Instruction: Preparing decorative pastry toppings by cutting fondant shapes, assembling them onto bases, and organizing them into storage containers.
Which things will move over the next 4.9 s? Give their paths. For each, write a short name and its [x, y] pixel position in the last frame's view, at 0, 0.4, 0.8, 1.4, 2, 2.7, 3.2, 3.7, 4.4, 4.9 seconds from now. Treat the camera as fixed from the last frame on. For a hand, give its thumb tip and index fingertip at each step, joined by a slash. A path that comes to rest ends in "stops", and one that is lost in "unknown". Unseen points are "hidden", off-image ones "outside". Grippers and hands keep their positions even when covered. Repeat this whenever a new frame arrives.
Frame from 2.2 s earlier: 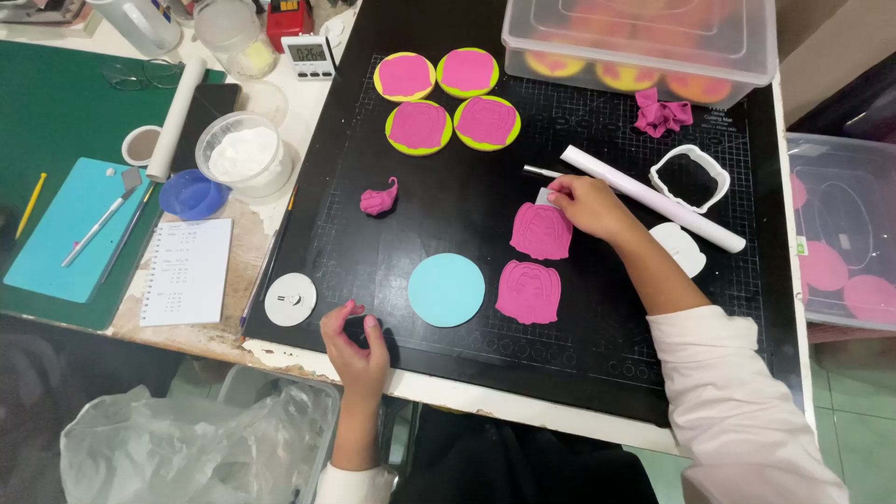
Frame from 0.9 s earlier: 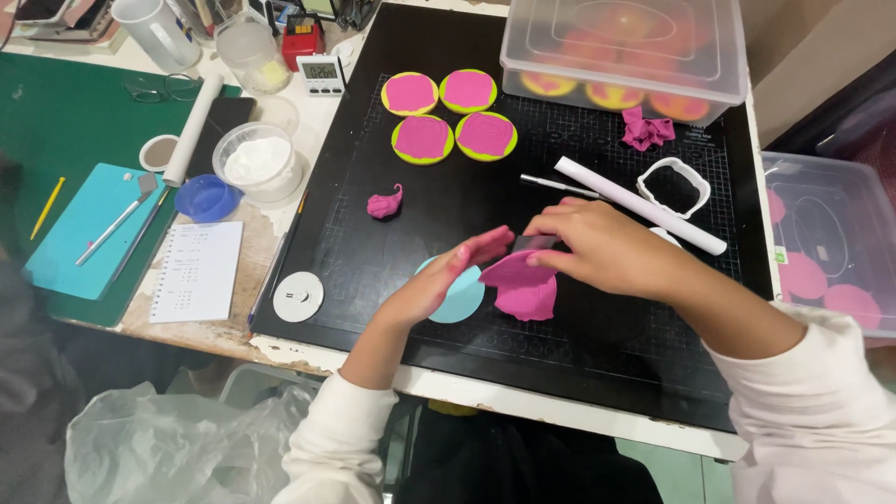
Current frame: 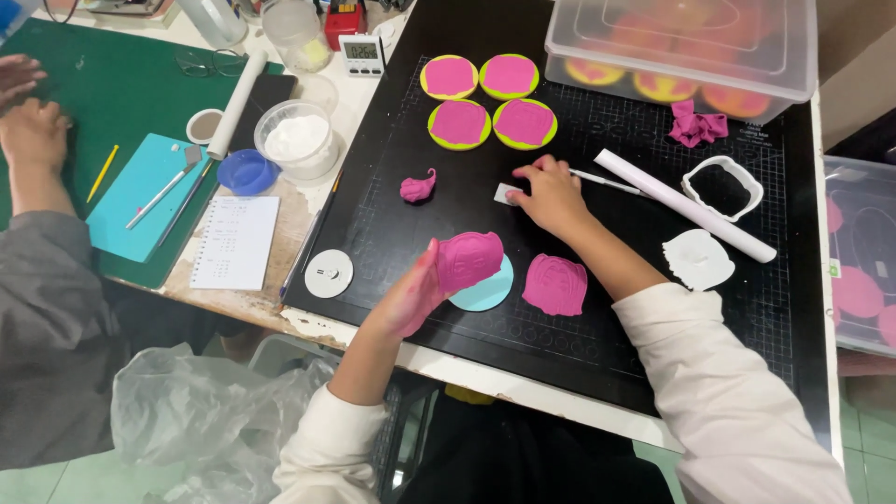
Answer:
embossed pink fondant cutout: [469, 260] [477, 256] [476, 277] stops
left hand: [432, 236]/[482, 242] [467, 243]/[484, 233] [457, 261]/[466, 247] [449, 262]/[456, 244] [446, 263]/[455, 244] [440, 261]/[454, 244] [443, 260]/[455, 245] [446, 261]/[456, 243] [453, 261]/[457, 239] [459, 264]/[458, 238]
right hand: [510, 195]/[516, 176] [492, 250]/[480, 230] [495, 266]/[486, 250] [498, 267]/[490, 254] [499, 269]/[490, 259] [497, 269]/[487, 259] [498, 269]/[490, 259] [498, 269]/[488, 260] [497, 266]/[490, 256] [496, 265]/[491, 252]

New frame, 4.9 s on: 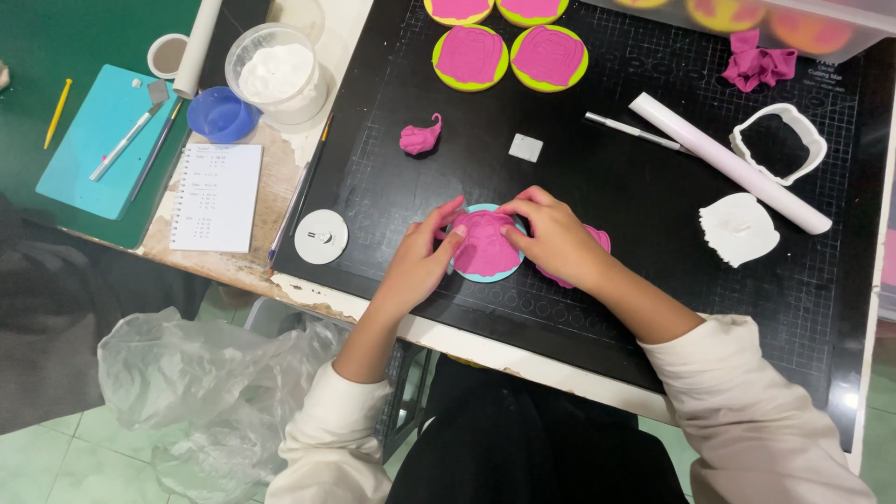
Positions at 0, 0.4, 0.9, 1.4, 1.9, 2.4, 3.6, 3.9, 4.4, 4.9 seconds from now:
left hand: [463, 231]/[463, 199] [431, 238]/[418, 198] [452, 258]/[446, 229] [466, 244]/[463, 216] [466, 245]/[459, 213] [448, 249]/[453, 231] [434, 259]/[449, 258] [425, 267]/[435, 285] [423, 275]/[434, 282] [438, 269]/[449, 265]
right hand: [504, 229]/[499, 214] [540, 198]/[535, 168] [512, 258]/[504, 217] [513, 250]/[509, 207] [515, 246]/[509, 209] [548, 221]/[523, 206] [541, 230]/[527, 200] [535, 231]/[523, 192] [528, 236]/[516, 196] [528, 247]/[525, 210]

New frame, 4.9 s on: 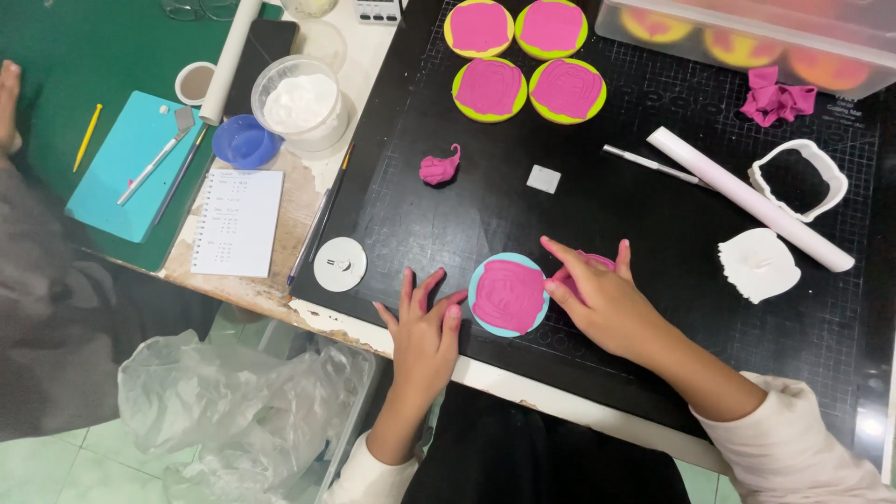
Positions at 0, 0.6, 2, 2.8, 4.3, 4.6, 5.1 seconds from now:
embossed pink fondant cutout: [508, 295] [506, 295] [544, 295] [563, 309] [569, 330] [569, 329] [560, 328]
round blue-topped cookie: [508, 294] [506, 294] [544, 288] [562, 304] [568, 325] [568, 325] [559, 323]
left hand: [457, 305]/[466, 299] [480, 341]/[465, 302] [479, 296]/[490, 280] [493, 307]/[507, 288] [496, 331]/[513, 315] [496, 331]/[511, 315] [488, 324]/[510, 306]
right hand: [547, 285]/[543, 246] [538, 304]/[532, 255] [648, 300]/[604, 268] [600, 355]/[622, 280] [613, 361]/[627, 294] [600, 355]/[624, 292] [602, 348]/[614, 293]

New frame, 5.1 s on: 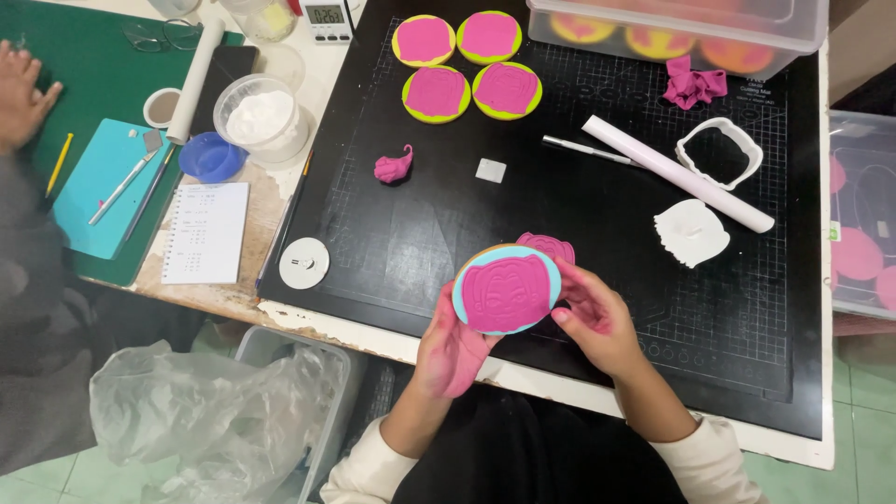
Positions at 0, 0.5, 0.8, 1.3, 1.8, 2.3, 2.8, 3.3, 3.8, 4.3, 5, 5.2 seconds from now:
embossed pink fondant cutout: [507, 293] [498, 286] [502, 302] [503, 313] [507, 336] [507, 338] [505, 336] [509, 316] [475, 281] [447, 262] [497, 289] [496, 288]
round blue-topped cookie: [507, 290] [498, 283] [504, 298] [503, 309] [507, 332] [507, 334] [505, 332] [509, 312] [475, 278] [448, 259] [496, 287] [496, 285]
small square metal scraper blade: [490, 169] [490, 169] [490, 169] [490, 169] [490, 169] [490, 169] [490, 169] [490, 169] [490, 169] [485, 169] [519, 245] [509, 245]
left hand: [444, 299]/[464, 281] [424, 269]/[479, 251] [428, 281]/[484, 262] [431, 288]/[488, 271] [431, 304]/[497, 295] [435, 308]/[499, 297] [433, 307]/[494, 295] [434, 293]/[490, 273] [400, 269]/[443, 247] [378, 252]/[423, 229] [428, 271]/[477, 250] [427, 271]/[475, 249]
right hand: [551, 312]/[558, 260] [540, 321]/[525, 280] [532, 319]/[518, 280] [539, 325]/[521, 282] [590, 327]/[531, 303] [578, 333]/[527, 303] [578, 327]/[538, 285] [554, 334]/[566, 259] [578, 275]/[571, 250] [490, 182]/[495, 161] [537, 247]/[532, 238] [530, 249]/[523, 237]

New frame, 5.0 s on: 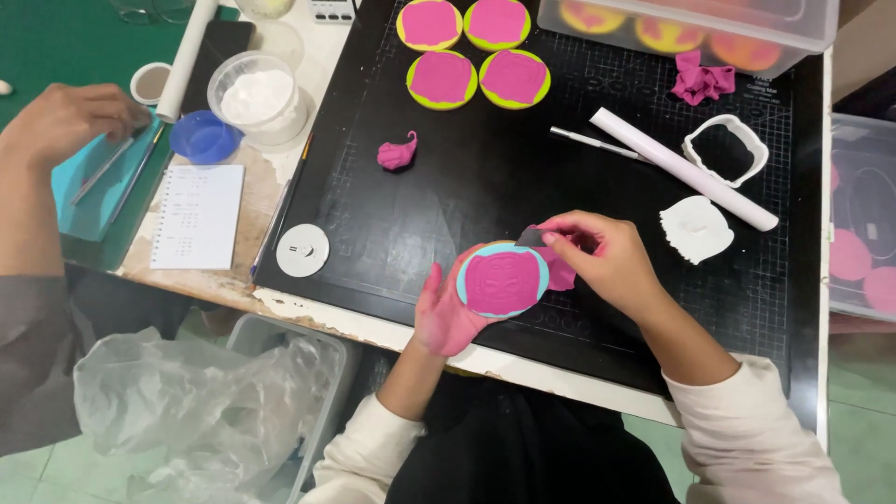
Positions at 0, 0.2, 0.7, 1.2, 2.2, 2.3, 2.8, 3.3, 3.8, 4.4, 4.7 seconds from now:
embossed pink fondant cutout: [501, 281] [500, 281] [502, 282] [500, 281] [496, 277] [496, 277] [463, 269] [458, 268] [463, 273] stops
round blue-topped cookie: [501, 280] [500, 278] [500, 279] [498, 278] [494, 274] [494, 274] [462, 268] stops
small square metal scraper blade: [531, 237] [520, 237] [518, 240] [516, 243] [510, 240] [511, 240] [481, 229] [481, 224] [487, 229] stops
left hand: [432, 262]/[482, 242] [431, 262]/[480, 240] [433, 260]/[482, 240] [456, 262]/[487, 245] [450, 257]/[483, 241] [450, 255]/[484, 242] [420, 258]/[434, 234] [464, 281]/[421, 233] [472, 313]/[429, 248] [474, 315]/[420, 251] [474, 316]/[421, 251]
right hand: [547, 240]/[541, 230] [539, 241]/[532, 230] [536, 240]/[528, 230] [531, 243]/[525, 234] [526, 239]/[521, 234] [526, 239]/[521, 236] [497, 228]/[492, 221] [493, 226]/[488, 214] [498, 234]/[489, 217] stops

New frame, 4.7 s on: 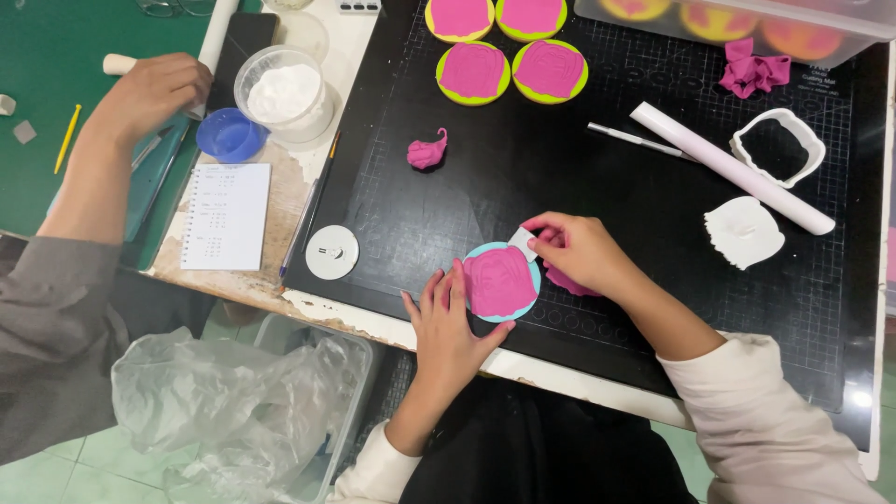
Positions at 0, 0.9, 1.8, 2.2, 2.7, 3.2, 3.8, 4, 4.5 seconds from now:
embossed pink fondant cutout: [500, 281] [500, 281] [505, 287] [502, 291] [507, 317] [508, 305] [393, 261] [371, 265] [409, 267]
round blue-topped cookie: [500, 281] [500, 281] [500, 281] [500, 281] [500, 281] [500, 281] [500, 281] [500, 281] [489, 266]
small square metal scraper blade: [524, 242] [500, 239] [506, 246] [511, 272] [512, 266] [512, 258] [502, 181] stops
left hand: [508, 326]/[455, 260] [511, 328]/[460, 260] [513, 329]/[461, 262] [515, 330]/[457, 260] [462, 335]/[516, 287] [446, 266]/[514, 277] [310, 241]/[392, 245] [279, 249]/[363, 254] [328, 243]/[407, 255]
right hand: [532, 246]/[525, 230] [507, 238]/[501, 231] [504, 256]/[508, 249] [515, 279]/[512, 271] [528, 317]/[525, 310] [520, 262]/[510, 265] [503, 182]/[506, 162] [495, 268]/[479, 207] [480, 313]/[478, 229]

